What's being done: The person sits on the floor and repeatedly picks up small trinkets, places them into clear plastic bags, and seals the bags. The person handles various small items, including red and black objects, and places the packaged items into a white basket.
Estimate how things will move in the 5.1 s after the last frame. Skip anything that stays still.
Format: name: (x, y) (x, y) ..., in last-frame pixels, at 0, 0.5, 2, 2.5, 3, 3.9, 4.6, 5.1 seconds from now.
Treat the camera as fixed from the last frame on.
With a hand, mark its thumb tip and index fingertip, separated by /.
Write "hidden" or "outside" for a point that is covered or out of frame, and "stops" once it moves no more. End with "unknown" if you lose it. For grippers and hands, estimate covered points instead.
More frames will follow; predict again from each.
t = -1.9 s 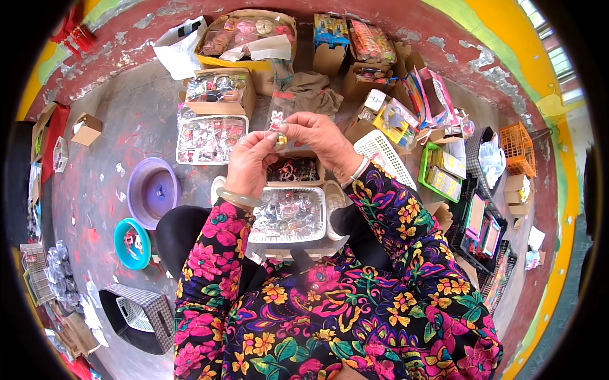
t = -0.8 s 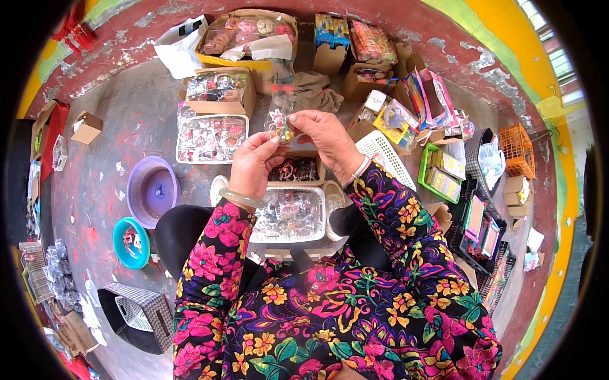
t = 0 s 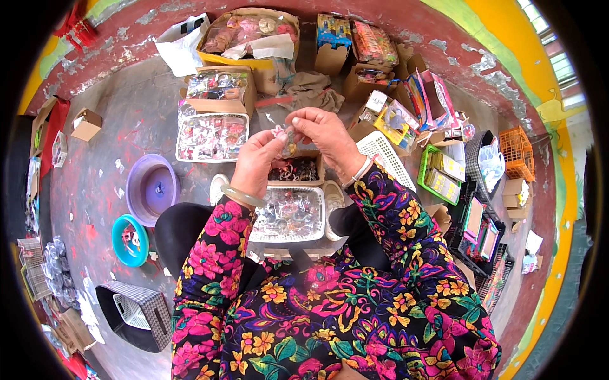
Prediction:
clear bag with bunny trinket: (281, 127) (268, 126) (283, 117) (264, 120) (281, 127) (291, 138) (288, 140) (288, 143)
red adhesive backing strip: (275, 101) (250, 105) hidden (256, 93) (281, 103) (288, 110) (284, 111) (278, 118)
left hand: (282, 135)/(287, 133) (263, 129)/(271, 128) (249, 128)/(271, 133) (248, 121)/(257, 114) (273, 130)/(276, 122) (281, 135)/(288, 133) (268, 130)/(280, 126) (269, 129)/(282, 125)
right hand: (296, 117)/(290, 120) (285, 136)/(287, 143) (299, 121)/(298, 125) (280, 140)/(277, 141) (286, 129)/(286, 129) (291, 127)/(288, 124) (295, 118)/(291, 123) (292, 121)/(291, 129)

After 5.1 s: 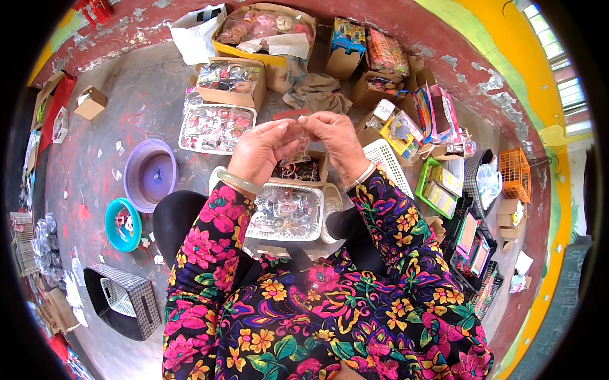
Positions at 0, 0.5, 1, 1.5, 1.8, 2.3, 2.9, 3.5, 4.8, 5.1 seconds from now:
clear bag with bunny trinket: (297, 141) (293, 144) hidden hidden hidden hidden hidden (311, 149) (293, 160) (291, 159)
red adhesive backing strip: (290, 114) (289, 126) hidden hidden hidden hidden hidden (333, 130) hidden hidden
left hand: (280, 125)/(293, 121) (286, 131)/(298, 129) (291, 147)/(301, 141) (291, 147)/(301, 143) (292, 148)/(300, 141) (289, 151)/(301, 143) (296, 142)/(304, 139) (299, 136)/(313, 135) (291, 138)/(300, 138) (290, 139)/(299, 139)
right hand: (304, 119)/(301, 127) (300, 131)/(296, 125) (298, 147)/(300, 144) (297, 143)/(301, 143) (295, 144)/(299, 141) (297, 144)/(302, 143) (304, 137)/(307, 137) (346, 123)/(342, 121) (395, 266)/(394, 264) (390, 270)/(391, 268)

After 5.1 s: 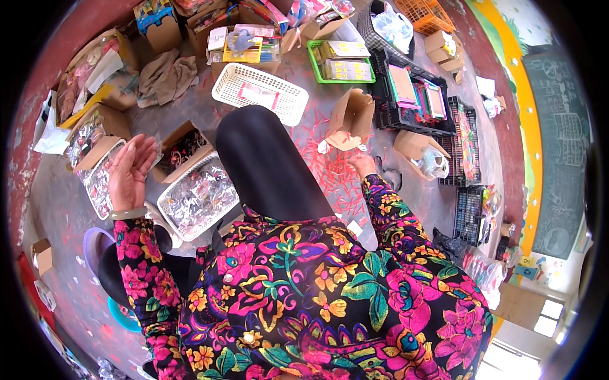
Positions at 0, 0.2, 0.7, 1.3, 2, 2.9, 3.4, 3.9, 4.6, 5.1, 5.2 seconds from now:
clear bag with bunny trinket: (147, 158) (149, 155) (143, 165) (150, 160) (146, 165) (122, 154) (128, 148) (133, 154) (126, 151) (122, 152) (122, 149)
left hand: (130, 146)/(141, 136) (132, 143)/(143, 133) (130, 149)/(140, 140) (133, 147)/(144, 138) (128, 153)/(139, 143) (106, 155)/(110, 139) (108, 152)/(117, 141) (102, 160)/(115, 145) (104, 154)/(111, 145) (109, 150)/(117, 142) (107, 149)/(115, 141)
right hand: (348, 164)/(349, 161) (351, 161)/(350, 161) (348, 162)/(351, 163) (342, 176)/(337, 166) (337, 149)/(339, 152) (116, 135)/(117, 138) (122, 129)/(115, 131) (127, 130)/(120, 136) (117, 117)/(112, 113) (118, 136)/(117, 136) (117, 133)/(117, 133)

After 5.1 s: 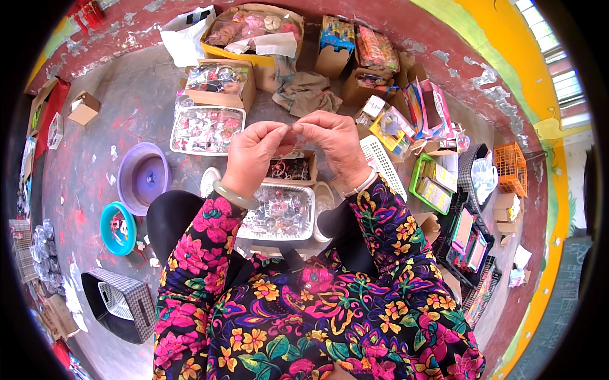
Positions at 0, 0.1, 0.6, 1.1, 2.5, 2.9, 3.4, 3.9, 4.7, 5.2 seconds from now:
clear bag with bunny trinket: (289, 142) (293, 141) (297, 134) (294, 152) (287, 114) (290, 137) (285, 170) (290, 214) hidden hidden
left hand: (280, 129)/(289, 129) (280, 127)/(289, 128) (284, 131)/(289, 120) (289, 148)/(291, 142) (253, 119)/(263, 114) (265, 124)/(271, 127) (234, 111)/(244, 110) (229, 117)/(242, 117) (211, 127)/(228, 125) (232, 125)/(248, 126)
right hand: (300, 129)/(297, 127) (304, 127)/(301, 125) (312, 126)/(312, 126) (302, 143)/(300, 141) (303, 127)/(298, 123) (303, 141)/(298, 139) (299, 173)/(298, 169) (292, 224)/(296, 222) (327, 138)/(328, 142) (388, 166)/(390, 166)

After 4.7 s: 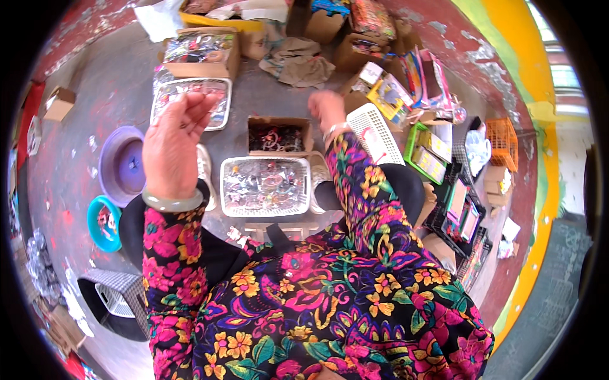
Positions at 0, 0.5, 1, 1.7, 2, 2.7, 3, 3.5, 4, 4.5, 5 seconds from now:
stack of clear bags with red strips: (374, 144) (374, 144) (366, 143) (259, 95) (254, 91) (272, 103) (265, 102) (266, 110) (263, 114) (277, 86) (282, 122)
left hand: (177, 101)/(196, 97) (201, 96)/(220, 95) (242, 95)/(255, 100) (251, 90)/(259, 86) (240, 88)/(251, 81) (264, 106)/(274, 98) (263, 104)/(272, 94) (264, 107)/(271, 105) (262, 106)/(269, 102) (235, 94)/(237, 79) (275, 111)/(285, 104)
right hand: (312, 103)/(314, 107) (378, 133)/(381, 132) (369, 143)/(373, 143) (271, 100)/(277, 93) (277, 98)/(279, 103) (271, 97)/(276, 93) (278, 95)/(283, 95) (282, 91)/(296, 89) (276, 103)/(287, 97) (308, 78)/(305, 75) (295, 95)/(301, 94)

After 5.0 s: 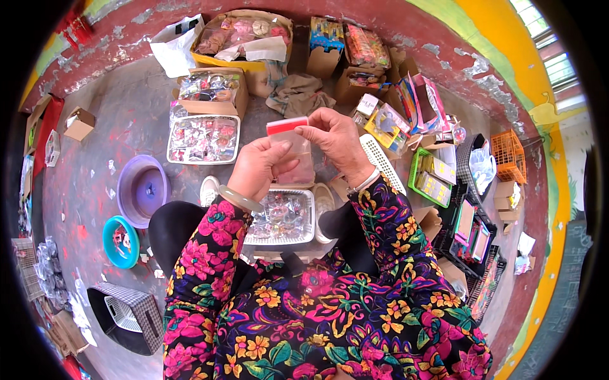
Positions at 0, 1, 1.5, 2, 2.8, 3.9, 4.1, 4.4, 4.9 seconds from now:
stack of clear bags with red strips: (291, 151) (281, 152) (280, 153) (282, 152) (287, 162) (287, 163) (292, 160) (360, 129) (371, 172)
single clear bag with red strip: hidden hidden hidden hidden hidden (327, 129) (340, 172) (347, 124) hidden
left hand: (285, 144)/(293, 138) (279, 142)/(283, 136) (277, 146)/(282, 138) (279, 149)/(284, 143) (291, 164)/(291, 151) (286, 172)/(287, 160) (287, 171)/(290, 155) (280, 154)/(280, 141) (286, 155)/(290, 152)
right hand: (300, 129)/(305, 129) (290, 135)/(298, 139) (288, 143)/(286, 139) (287, 147)/(285, 137) (296, 143)/(294, 141) (330, 110)/(324, 117) (305, 152)/(303, 149) (379, 133)/(377, 139) (397, 161)/(394, 165)

